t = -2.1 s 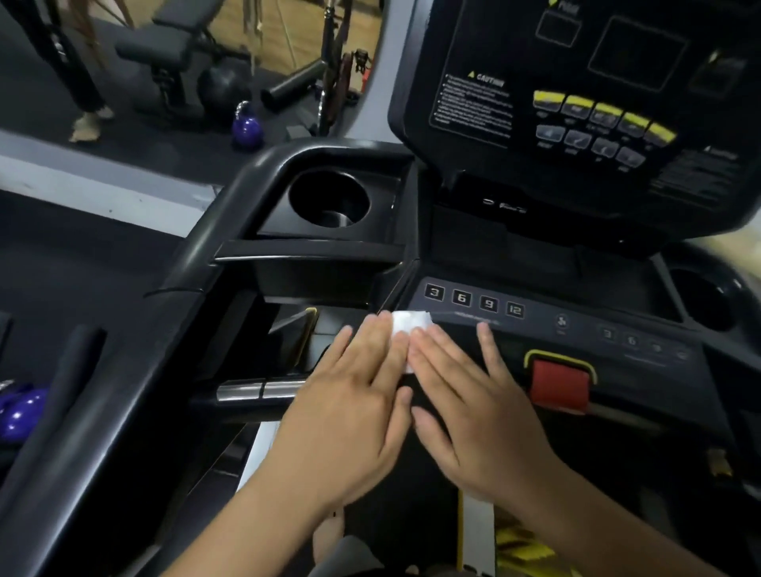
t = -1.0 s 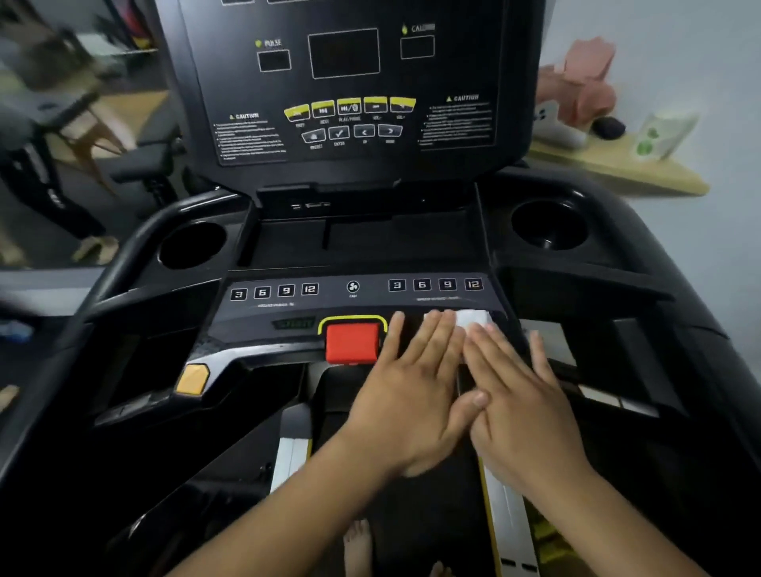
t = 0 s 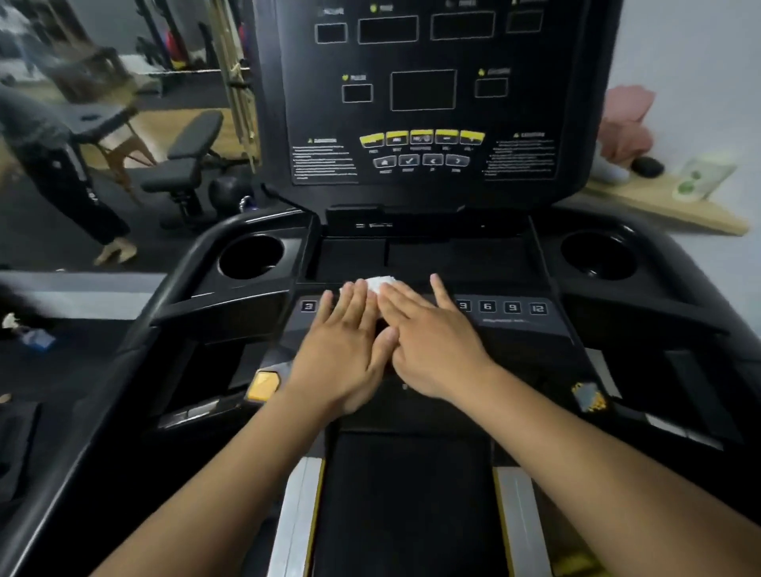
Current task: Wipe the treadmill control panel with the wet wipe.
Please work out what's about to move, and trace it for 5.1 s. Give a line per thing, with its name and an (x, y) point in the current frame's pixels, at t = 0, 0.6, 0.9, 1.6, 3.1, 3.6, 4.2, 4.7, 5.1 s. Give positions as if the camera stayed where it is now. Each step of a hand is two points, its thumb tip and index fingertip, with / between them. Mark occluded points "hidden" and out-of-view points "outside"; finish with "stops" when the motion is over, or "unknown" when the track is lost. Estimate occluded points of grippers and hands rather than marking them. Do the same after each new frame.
white wet wipe: (379, 285) (493, 324) (293, 290) (308, 345) (267, 346) (556, 318) (368, 320) (264, 374) (248, 413)
left hand: (392, 326)/(376, 283) (511, 390)/(484, 327) (298, 333)/(302, 301) (308, 395)/(304, 364) (274, 392)/(282, 352) (576, 369)/(557, 319) (368, 373)/(363, 337) (264, 425)/(264, 391) (216, 435)/(249, 423)
right hand: (390, 330)/(376, 281) (493, 380)/(489, 337) (306, 334)/(293, 291) (326, 414)/(314, 363) (286, 407)/(278, 358) (565, 382)/(556, 329) (363, 365)/(367, 329) (270, 430)/(267, 387) (253, 481)/(252, 434)

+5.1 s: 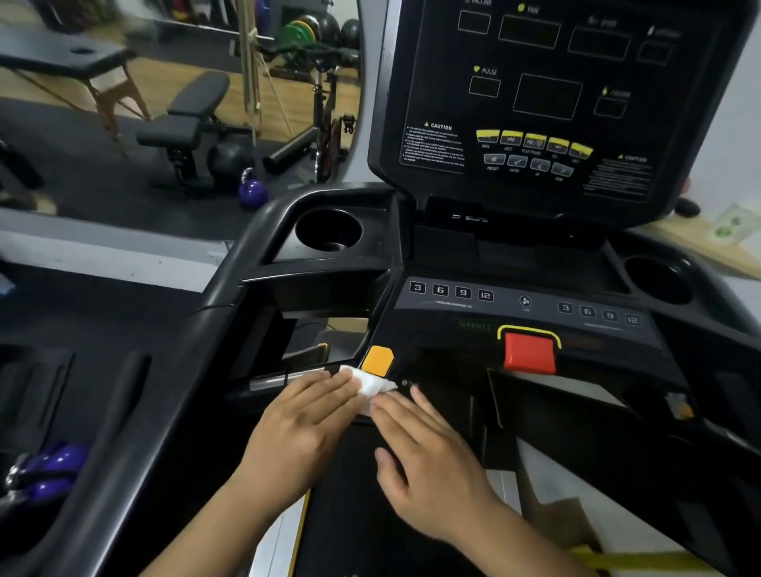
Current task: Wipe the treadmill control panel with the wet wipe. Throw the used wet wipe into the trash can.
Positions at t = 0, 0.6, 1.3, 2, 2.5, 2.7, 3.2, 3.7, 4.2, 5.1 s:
white wet wipe: (369, 384) (420, 357) outside hidden hidden hidden hidden hidden hidden outside
left hand: (348, 402)/(366, 395) (406, 340)/(413, 352) outside unknown
right hand: (375, 452)/(365, 407) (442, 359)/(445, 335) outside unknown

